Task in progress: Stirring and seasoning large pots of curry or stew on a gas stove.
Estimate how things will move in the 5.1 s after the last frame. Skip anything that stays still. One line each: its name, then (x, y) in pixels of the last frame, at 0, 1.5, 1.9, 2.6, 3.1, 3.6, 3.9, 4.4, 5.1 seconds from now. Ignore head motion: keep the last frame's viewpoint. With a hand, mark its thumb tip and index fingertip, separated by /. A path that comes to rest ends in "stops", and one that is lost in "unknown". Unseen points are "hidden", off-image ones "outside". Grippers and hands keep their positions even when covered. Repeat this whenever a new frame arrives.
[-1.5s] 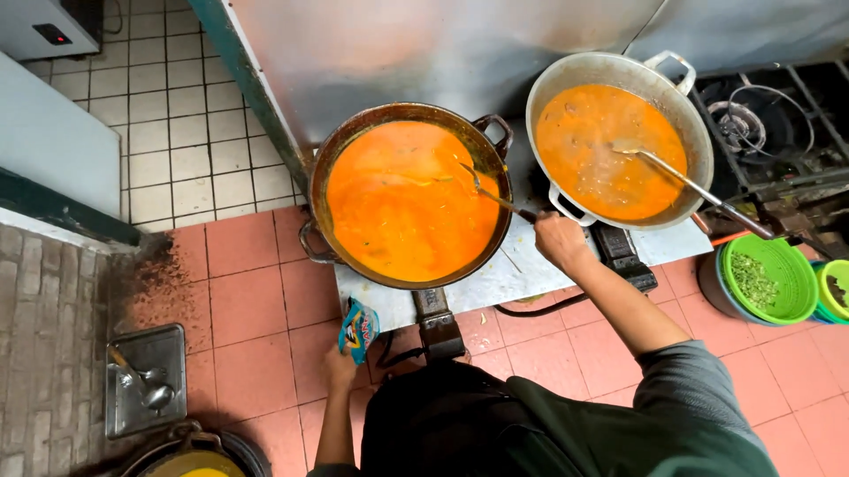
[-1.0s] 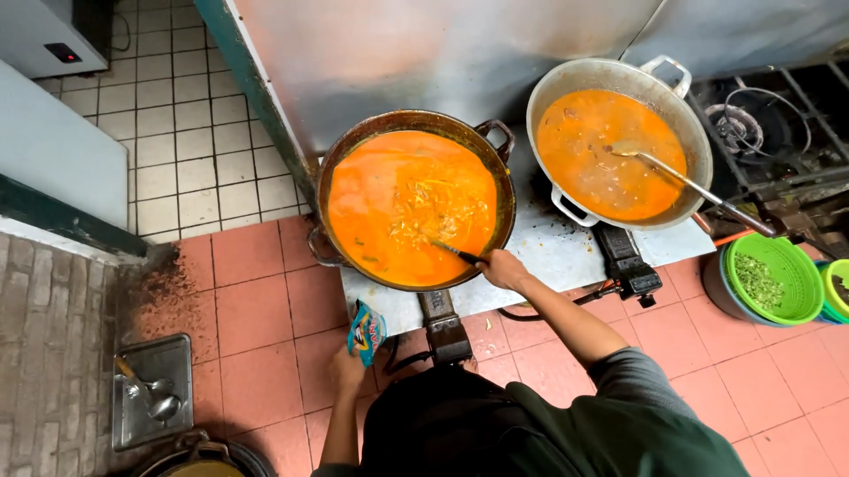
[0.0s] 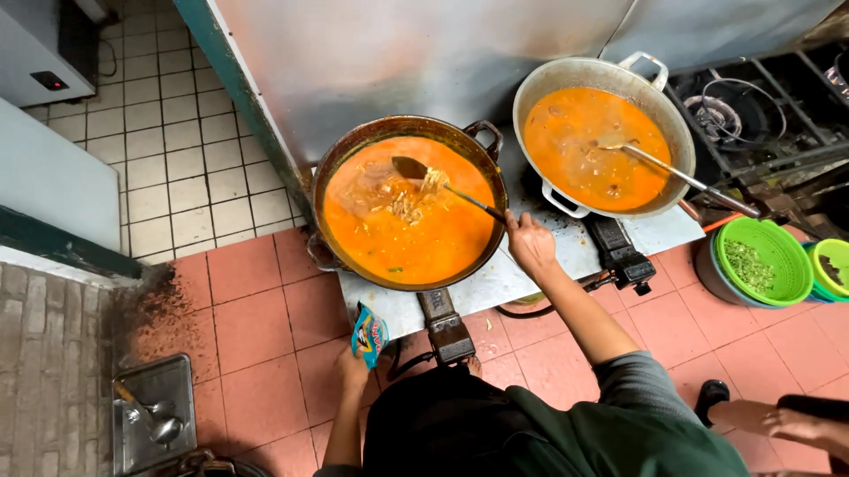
long metal spatula with wooden handle: (463, 196) (473, 225) (491, 189) (488, 260) (446, 242) (470, 175) (491, 206) (459, 259) (466, 209)
right hand: (514, 228)/(508, 210) (521, 252)/(519, 240) (544, 225)/(534, 205) (518, 279)/(525, 281) (481, 265)/(481, 261) (520, 214)/(516, 196) (523, 236)/(527, 226) (486, 274)/(485, 272) (517, 245)/(517, 228)

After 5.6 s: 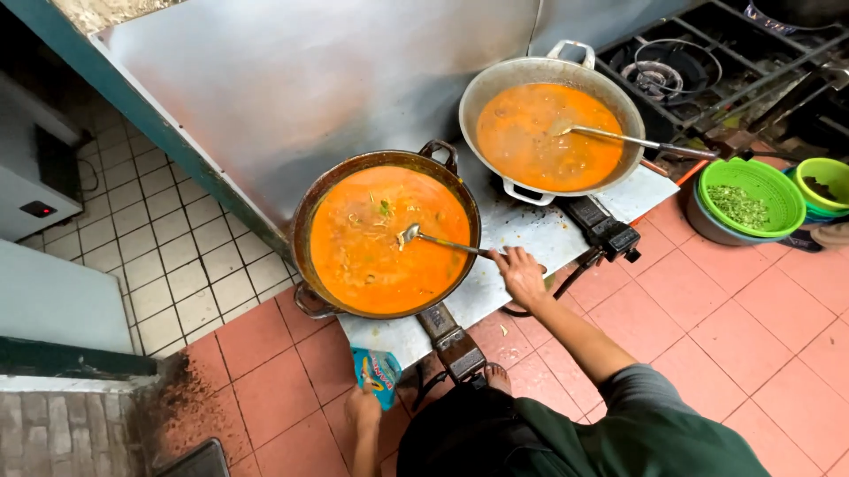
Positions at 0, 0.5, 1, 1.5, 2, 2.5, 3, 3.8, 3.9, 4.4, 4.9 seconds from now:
long metal spatula with wooden handle: (454, 245) (438, 258) stops
teal and black sauce pouch: (377, 375) (392, 375) (449, 312) (475, 320) (476, 311) (475, 310) (475, 309) (481, 309) (480, 309) (482, 311) (488, 314)
left hand: (368, 374)/(367, 387) (383, 359)/(399, 365) (427, 337)/(421, 288) (463, 311)/(463, 307) (464, 310)/(473, 306) (454, 305)/(471, 302) (453, 305)/(473, 303) (456, 305)/(476, 301) (456, 305)/(477, 301) (461, 306)/(479, 303) (466, 308)/(484, 305)
right hand: (496, 273)/(489, 250) (404, 374)/(393, 355) (469, 287)/(475, 289) (470, 297)/(478, 293) (468, 275)/(476, 278) (457, 271)/(462, 271) (455, 271)/(457, 266) (459, 270)/(460, 265) (459, 270)/(460, 265) (463, 272)/(463, 266) (470, 274)/(470, 270)

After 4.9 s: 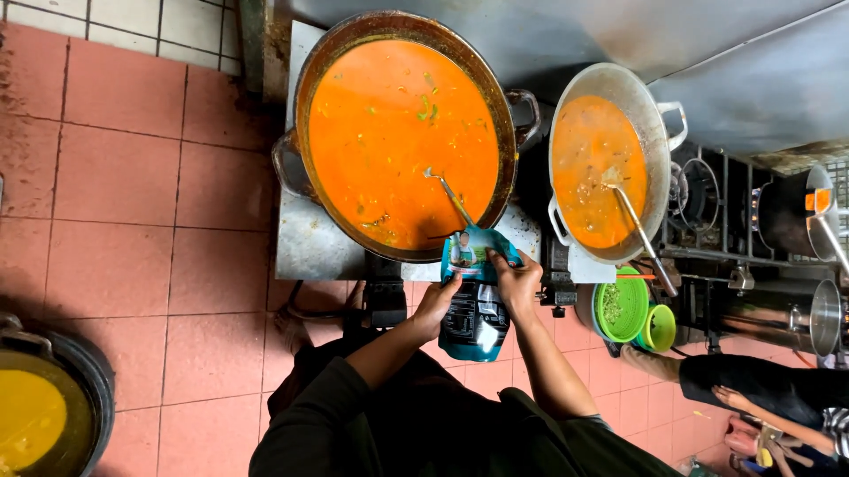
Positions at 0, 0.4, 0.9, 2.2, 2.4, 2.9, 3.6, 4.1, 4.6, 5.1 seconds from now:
long metal spatula with wooden handle: (458, 204) (458, 204) (458, 204) (458, 204) (458, 204) (458, 204) (458, 204) (458, 204) (449, 171) (474, 197)
teal and black sauce pouch: (475, 294) (461, 295) (444, 291) (434, 294) (438, 295) (545, 338) (604, 402) (475, 338) (321, 287) (292, 253)
left hand: (459, 273)/(470, 280) (448, 279)/(453, 291) (434, 283)/(431, 293) (411, 286)/(418, 293) (417, 288)/(421, 297) (522, 335)/(527, 336) (588, 418)/(620, 400) (465, 352)/(469, 349) (296, 284)/(296, 287) (263, 243)/(263, 243)
right hand: (492, 252)/(493, 247) (483, 262)/(484, 260) (469, 269)/(474, 265) (460, 280)/(458, 281) (467, 285)/(464, 285) (577, 358)/(566, 353) (583, 396)/(586, 392) (463, 343)/(469, 341) (473, 234)/(482, 216) (493, 267)/(502, 242)

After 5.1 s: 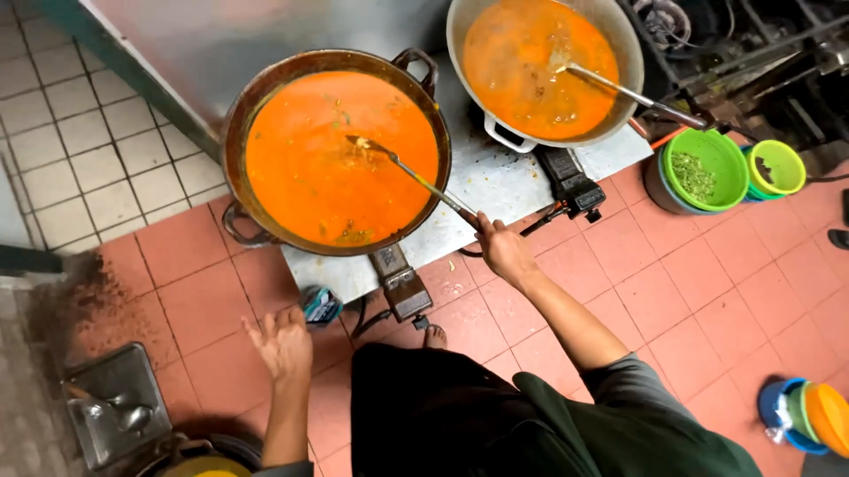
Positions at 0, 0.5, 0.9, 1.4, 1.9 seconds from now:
long metal spatula with wooden handle: (426, 183) (451, 242) (419, 245) (444, 223) (409, 198)
teal and black sauce pouch: (318, 307) (333, 286) (336, 285) (323, 290) (330, 306)
left hand: (293, 312)/(294, 312) (321, 285)/(321, 287) (326, 281)/(326, 284) (319, 298)/(320, 299) (313, 316)/(317, 314)
right hand: (477, 230)/(475, 203) (498, 304)/(508, 287) (459, 319)/(471, 298) (529, 228)/(496, 214) (461, 222)/(452, 202)

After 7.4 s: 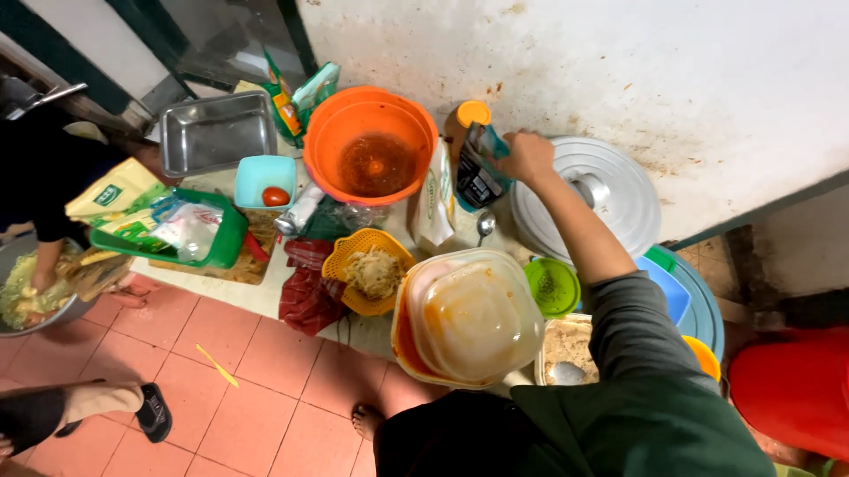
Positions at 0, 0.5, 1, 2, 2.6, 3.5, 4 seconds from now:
teal and black sauce pouch: (480, 167) (584, 140) (584, 140) (584, 140) (584, 140) (584, 140) hidden
right hand: (505, 162)/(506, 143) (378, 193)/(387, 173) (289, 303)/(285, 276) (338, 199)/(347, 189) (371, 145)/(370, 141) (389, 358)/(397, 362) outside

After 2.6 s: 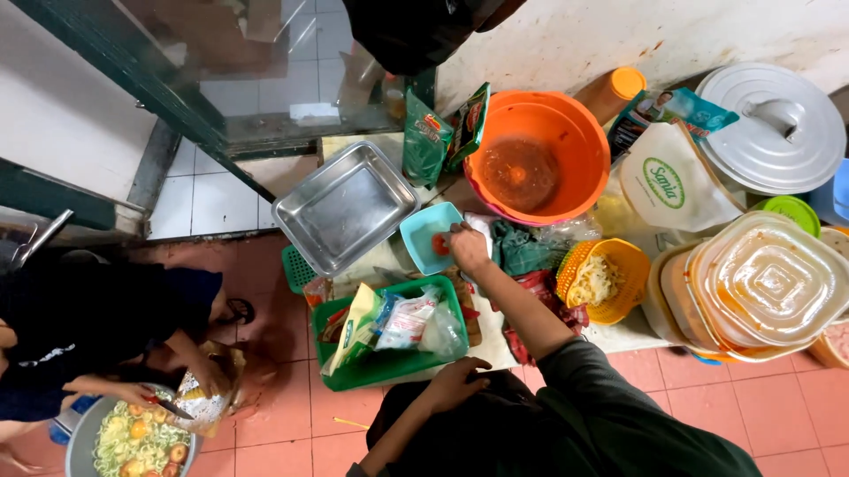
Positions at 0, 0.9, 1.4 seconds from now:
left hand: (487, 384)/(488, 368) outside outside
right hand: (449, 245)/(443, 239) outside outside

